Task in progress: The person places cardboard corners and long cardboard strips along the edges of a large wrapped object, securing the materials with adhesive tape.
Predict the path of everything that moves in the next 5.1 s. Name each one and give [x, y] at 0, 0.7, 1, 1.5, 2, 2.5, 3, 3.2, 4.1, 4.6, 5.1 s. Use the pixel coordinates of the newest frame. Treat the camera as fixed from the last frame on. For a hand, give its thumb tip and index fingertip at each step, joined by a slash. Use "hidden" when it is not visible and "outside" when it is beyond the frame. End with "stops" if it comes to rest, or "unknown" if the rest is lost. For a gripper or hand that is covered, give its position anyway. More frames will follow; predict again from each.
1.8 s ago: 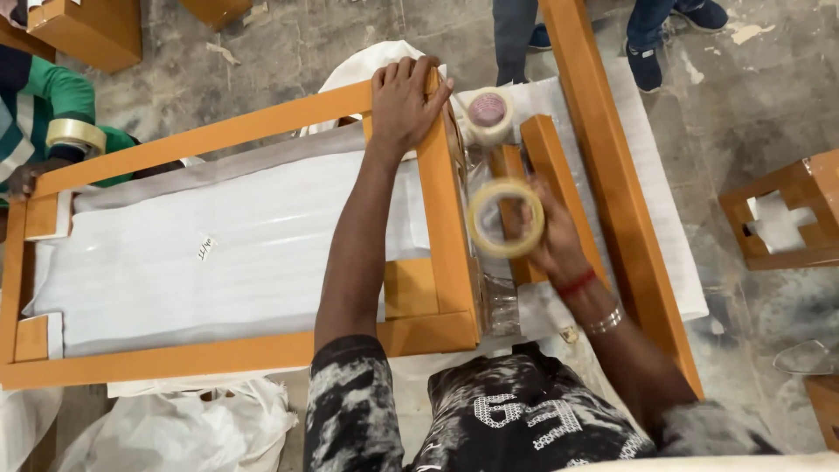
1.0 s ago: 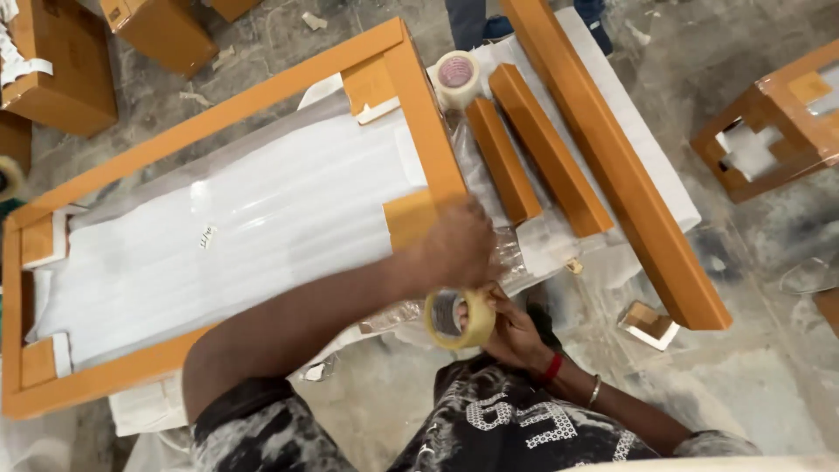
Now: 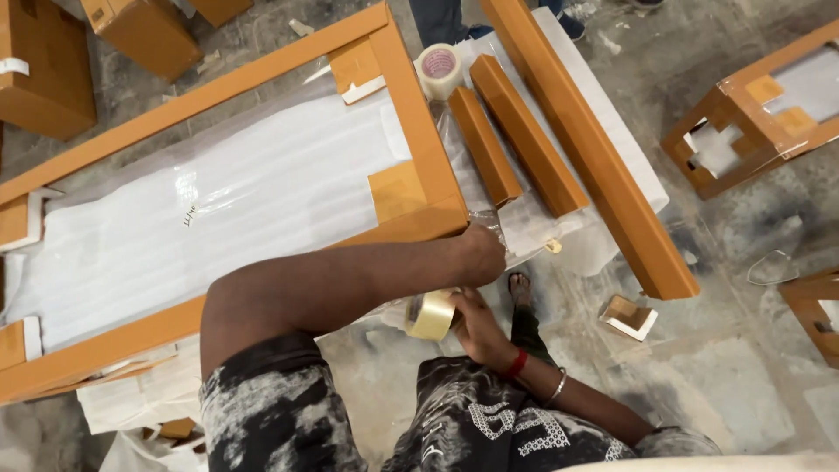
clear yellowish tape roll: [431, 315] [425, 327] [406, 328] [401, 327] [404, 330] [367, 315] [340, 311] [339, 300] [257, 377] [420, 346] [459, 253]
left hand: [476, 282]/[479, 269] [456, 287]/[456, 281] [439, 299]/[444, 290] [420, 288]/[424, 283] [429, 292]/[429, 284] [463, 328]/[464, 318] [407, 296]/[401, 294] [386, 293]/[386, 284] [378, 270]/[383, 267] [399, 306]/[394, 277] [396, 94]/[394, 93]
right hand: [453, 290]/[445, 287] [431, 305]/[433, 314] [420, 306]/[409, 298] [415, 296]/[409, 302] [411, 303]/[406, 298] [414, 332]/[404, 318] [373, 289]/[352, 288] [370, 291]/[352, 279] [292, 366]/[278, 354] [411, 353]/[409, 328] [453, 281]/[474, 232]

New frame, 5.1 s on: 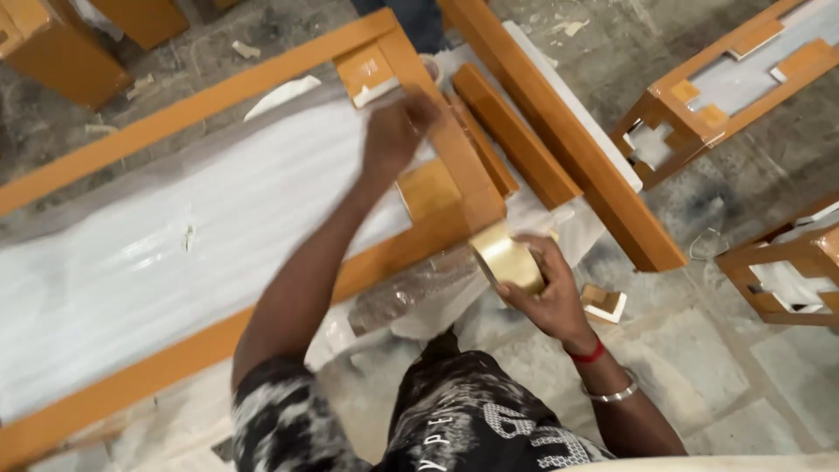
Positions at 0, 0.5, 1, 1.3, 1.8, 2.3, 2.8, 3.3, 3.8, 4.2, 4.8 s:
clear yellowish tape roll: [506, 261] [510, 203] [489, 183] [489, 180] [482, 187] [482, 188] [522, 282] [514, 295] [518, 276] [506, 296] [493, 290]
left hand: [434, 114]/[430, 114] [384, 10]/outside [391, 60]/[375, 52] [399, 72]/[393, 81] [409, 39]/[402, 76] [412, 36]/[405, 71] [428, 31]/[408, 56] [433, 28]/[417, 24] [543, 287]/[558, 223] [474, 289]/[506, 245] [495, 270]/[493, 266]
right hand: [503, 288]/[519, 239] [518, 224]/[517, 192] [499, 208]/[500, 179] [498, 207]/[498, 181] [493, 214]/[496, 188] [494, 215]/[494, 190] [523, 274]/[542, 252] [517, 291]/[538, 278] [511, 271]/[531, 253] [510, 296]/[513, 280] [494, 273]/[498, 253]

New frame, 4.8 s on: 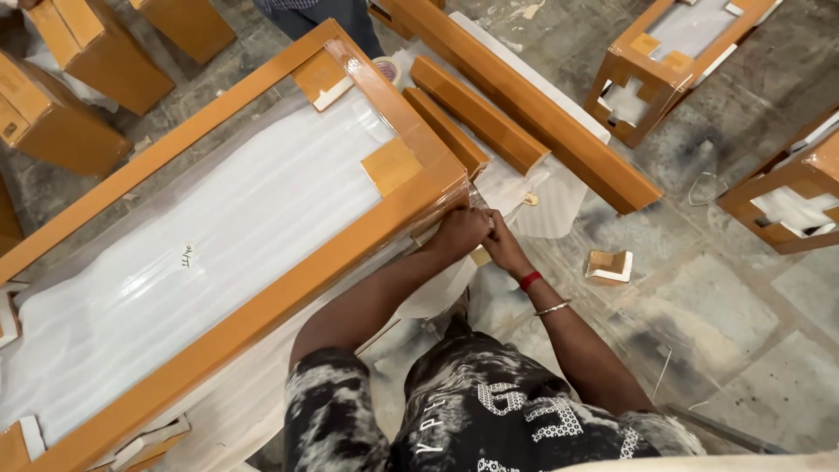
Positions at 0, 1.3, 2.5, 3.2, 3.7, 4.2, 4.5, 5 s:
clear yellowish tape roll: [481, 249] [549, 344] [564, 157] [579, 111] [597, 81] [585, 66] [563, 81] [523, 79]
left hand: [478, 229]/[476, 226] [515, 232]/[524, 218] [372, 12]/[359, 22] [501, 92]/[501, 91] [534, 81]/[550, 93] unknown
right hand: [478, 232]/[478, 214] [545, 323]/[539, 316] [565, 153]/[558, 153] [573, 115]/[568, 114] [587, 82]/[581, 85] [571, 75]/[574, 58] [555, 105]/[562, 62] [533, 119]/[530, 41]

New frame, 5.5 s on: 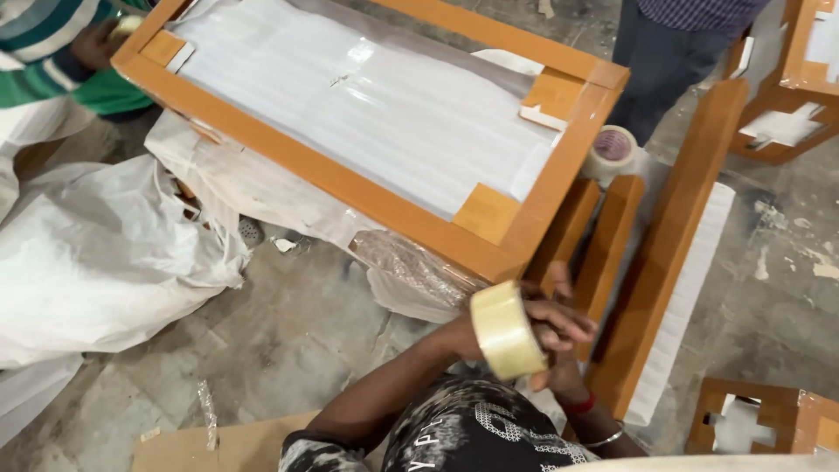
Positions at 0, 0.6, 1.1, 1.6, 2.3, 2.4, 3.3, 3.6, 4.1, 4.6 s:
clear yellowish tape roll: [507, 329] [329, 285] [377, 270] [369, 276] [328, 283] [328, 282] [328, 283] [328, 284] [323, 284] [319, 277]
foam-lined cardboard edge protector: hidden hidden hidden hidden hidden hidden hidden hidden [275, 56] [280, 97]
left hand: [541, 345]/[562, 318] [408, 188]/[402, 184] [451, 192]/[445, 195] [440, 194]/[434, 200] [410, 190]/[398, 198] [409, 191]/[397, 200] [407, 191]/[395, 199] [407, 192]/[395, 200] [402, 194]/[392, 200] [415, 215]/[408, 209]
right hand: [533, 386]/[556, 288] [533, 319]/[528, 307] [482, 251]/[497, 231] [484, 246]/[491, 238] [455, 257]/[459, 244] [454, 258]/[458, 246] [448, 259]/[452, 247] [454, 258]/[459, 246] [440, 211]/[446, 193] [337, 135]/[365, 116]

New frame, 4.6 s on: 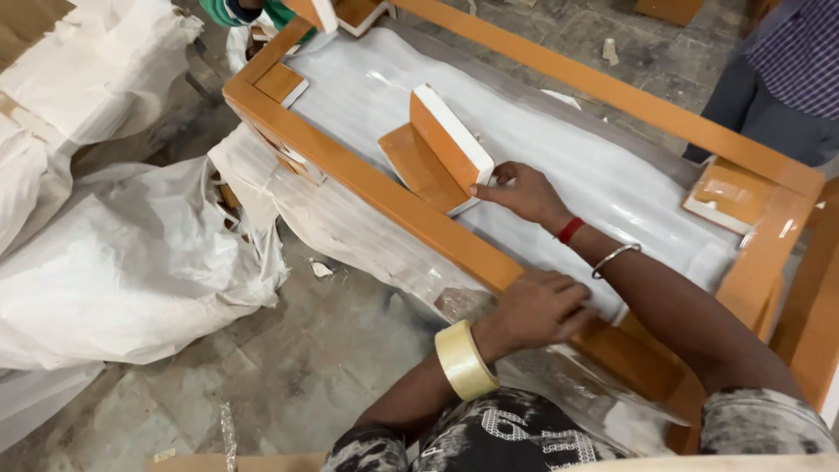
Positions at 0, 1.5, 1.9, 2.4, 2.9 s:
clear yellowish tape roll: [465, 359] [293, 242] [296, 239] [296, 234] [303, 250]
foam-lined cardboard edge protector: [435, 151] [416, 160] [419, 163] [422, 165] [412, 165]
left hand: [591, 310]/[578, 298] [384, 207]/[384, 130] [380, 211]/[394, 139] [388, 208]/[396, 155] [397, 179]/[392, 146]
right hand: [478, 192]/[501, 170] [466, 196]/[476, 166] [447, 256]/[477, 183] [452, 247]/[469, 207] [424, 253]/[440, 184]

